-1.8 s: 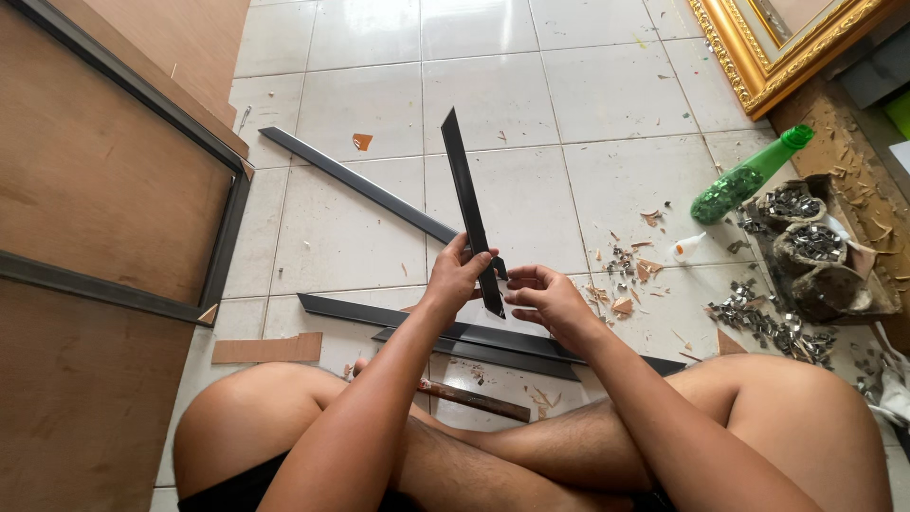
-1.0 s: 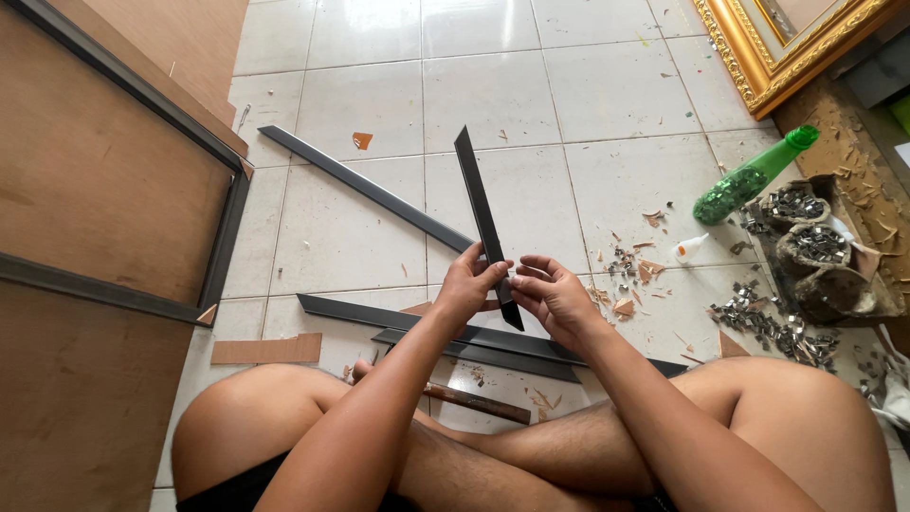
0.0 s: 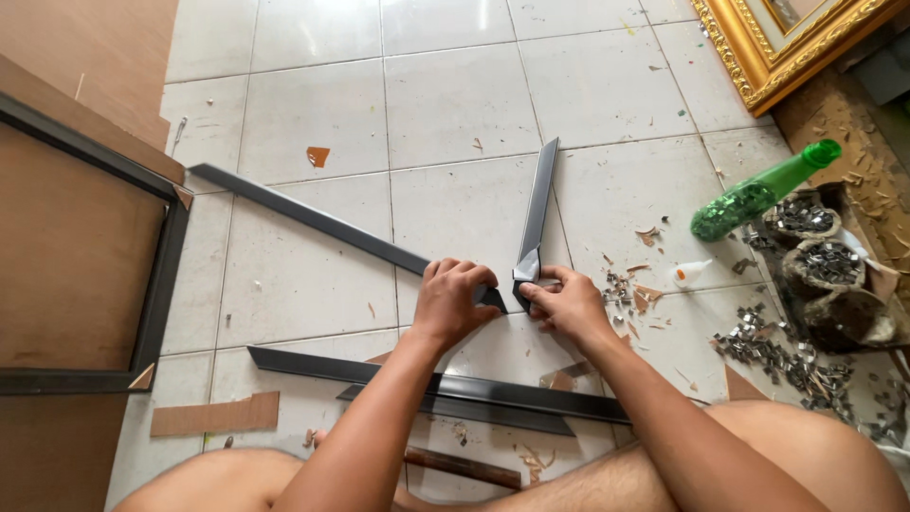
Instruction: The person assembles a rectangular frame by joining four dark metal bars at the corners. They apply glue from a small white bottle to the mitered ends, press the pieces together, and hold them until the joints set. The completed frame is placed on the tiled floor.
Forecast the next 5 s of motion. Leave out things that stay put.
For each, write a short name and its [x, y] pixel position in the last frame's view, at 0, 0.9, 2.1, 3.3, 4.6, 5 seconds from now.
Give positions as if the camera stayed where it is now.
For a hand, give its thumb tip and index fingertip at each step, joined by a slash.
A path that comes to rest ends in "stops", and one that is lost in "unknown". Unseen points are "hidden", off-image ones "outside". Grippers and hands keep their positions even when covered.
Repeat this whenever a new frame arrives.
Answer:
left hand: [489, 312]/[491, 287] [511, 313]/[512, 288] stops
right hand: [523, 287]/[536, 275] [526, 290]/[528, 318] stops

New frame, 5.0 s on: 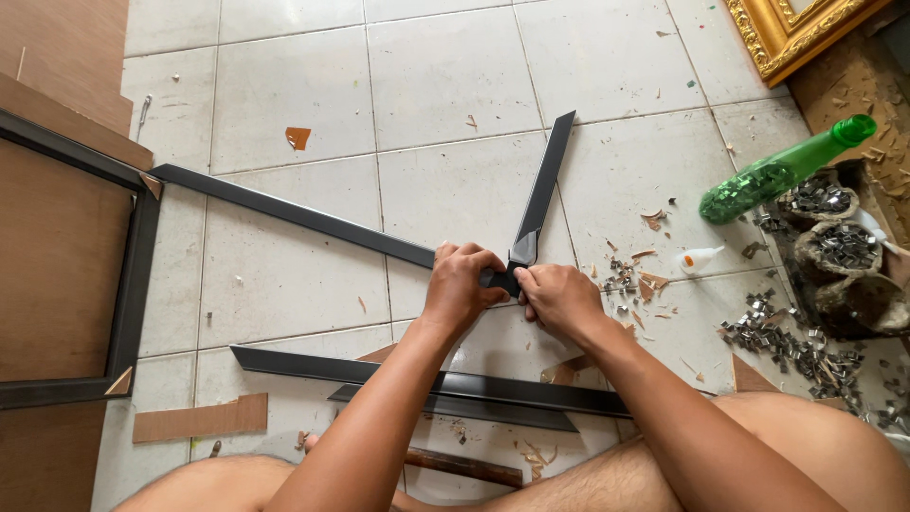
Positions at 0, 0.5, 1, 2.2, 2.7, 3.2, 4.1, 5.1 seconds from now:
small white glue bottle: [697, 260] [697, 260] [697, 260] [563, 309] [546, 324] stops
left hand: [503, 296]/[500, 273] [502, 297]/[510, 260] [504, 297]/[519, 281] [507, 294]/[519, 285] stops
right hand: [517, 269]/[524, 306] [519, 274]/[525, 313] [520, 298]/[530, 314] [549, 315]/[558, 310] [536, 327]/[555, 331] stops

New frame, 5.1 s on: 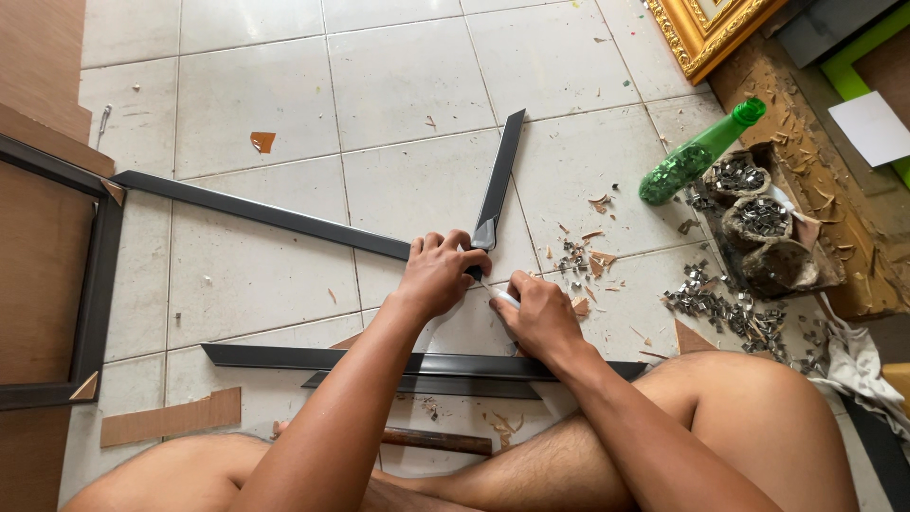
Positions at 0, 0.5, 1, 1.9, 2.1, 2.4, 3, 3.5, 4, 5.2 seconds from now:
small white glue bottle: [505, 297] [505, 297] [554, 250] [546, 231] stops
left hand: [470, 280]/[482, 274] [470, 281]/[482, 273] [470, 283]/[481, 276] [469, 283]/[481, 276] [468, 284]/[481, 272] [467, 281]/[483, 268] [468, 282]/[480, 269] [478, 283]/[480, 276] [460, 285]/[455, 252] [459, 266]/[454, 245]
right hand: [499, 301]/[512, 304] [500, 301]/[511, 305] [549, 261]/[557, 250] [493, 286]/[508, 264] [469, 286]/[494, 274] [476, 278]/[493, 273] [474, 282]/[490, 272] [503, 271]/[507, 257] [520, 243]/[510, 277] [459, 319]/[464, 320]

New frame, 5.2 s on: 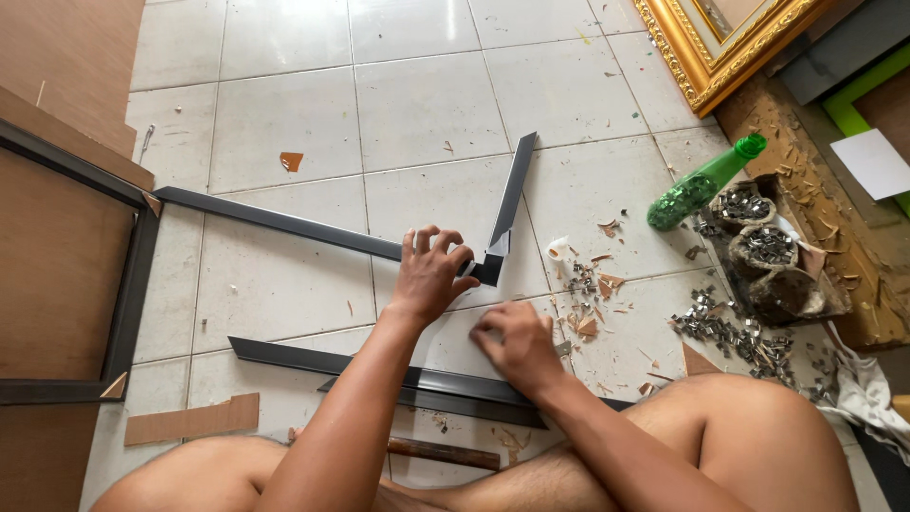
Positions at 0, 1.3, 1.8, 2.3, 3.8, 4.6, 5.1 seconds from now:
short dark mitered frame bar: [508, 209] [519, 231] [521, 232] [518, 228] [549, 209] [614, 302] [603, 374]
long dark mitered frame bar: [324, 233] [335, 252] [331, 248] [327, 249] [349, 217] [341, 126] [345, 128]
left hand: [472, 282]/[468, 262] [429, 302]/[429, 316] [455, 292]/[447, 289] [451, 294]/[442, 288] [455, 297]/[427, 256] [459, 309]/[444, 254] [448, 299]/[443, 269]
right hand: [471, 332]/[476, 334] [506, 272]/[503, 269] [514, 292]/[505, 274] [496, 324]/[493, 265] [483, 308]/[492, 276] [467, 313]/[470, 289] [469, 320]/[461, 300]

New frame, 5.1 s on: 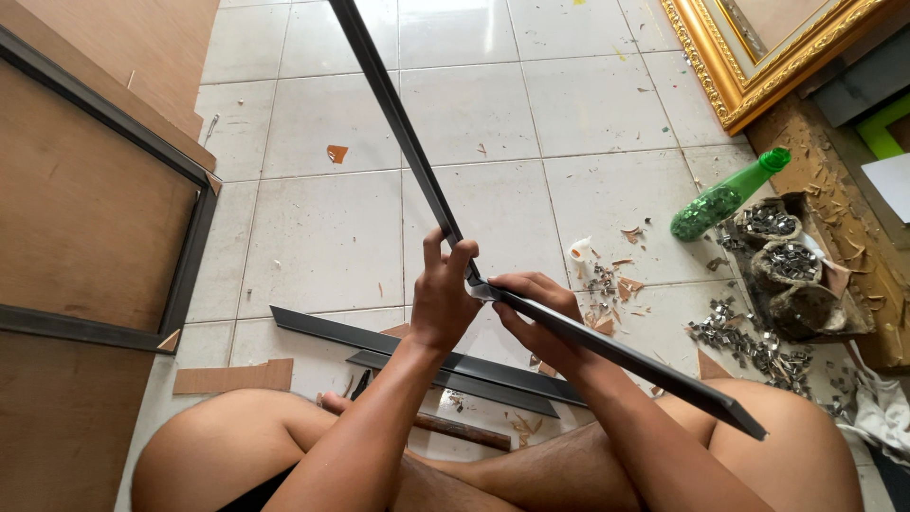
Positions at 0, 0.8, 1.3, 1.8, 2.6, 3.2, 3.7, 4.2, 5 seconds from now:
short dark mitered frame bar: [619, 354] [588, 369] [574, 377] [578, 385] stops
long dark mitered frame bar: [398, 121] [397, 128] [398, 129] [415, 137] [422, 140] stops
small white glue bottle: [580, 252] [580, 252] [557, 242] [513, 278] [511, 280] [510, 279] [511, 279] [511, 280] [529, 273]
right hand: [496, 301]/[490, 282] [577, 273]/[614, 238] [544, 240]/[543, 243] [503, 285]/[497, 277] [501, 287]/[495, 278] [500, 288]/[495, 284] [501, 289]/[495, 284] [501, 288]/[495, 284] [517, 281]/[514, 265]

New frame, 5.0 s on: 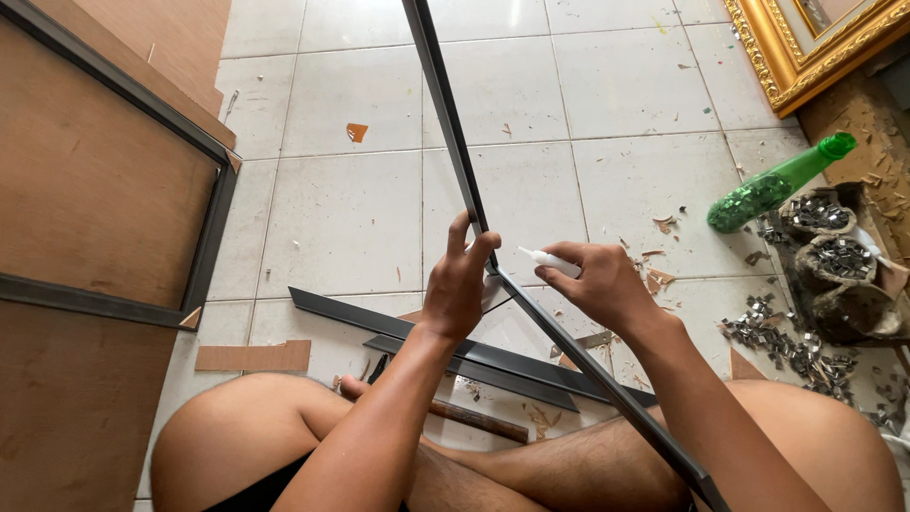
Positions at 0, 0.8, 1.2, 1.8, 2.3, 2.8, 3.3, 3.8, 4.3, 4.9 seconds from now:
short dark mitered frame bar: [604, 381] [562, 388] [462, 378] stops
long dark mitered frame bar: [449, 121] [396, 113] [297, 129] [299, 120] stops
left hand: [489, 273]/[500, 245] [511, 274]/[495, 243] [518, 272]/[479, 241] [507, 265]/[490, 241] [502, 264]/[492, 243] [505, 265]/[493, 242] [521, 272]/[484, 244] [519, 269]/[483, 244] [512, 267]/[488, 241] [508, 265]/[491, 241]

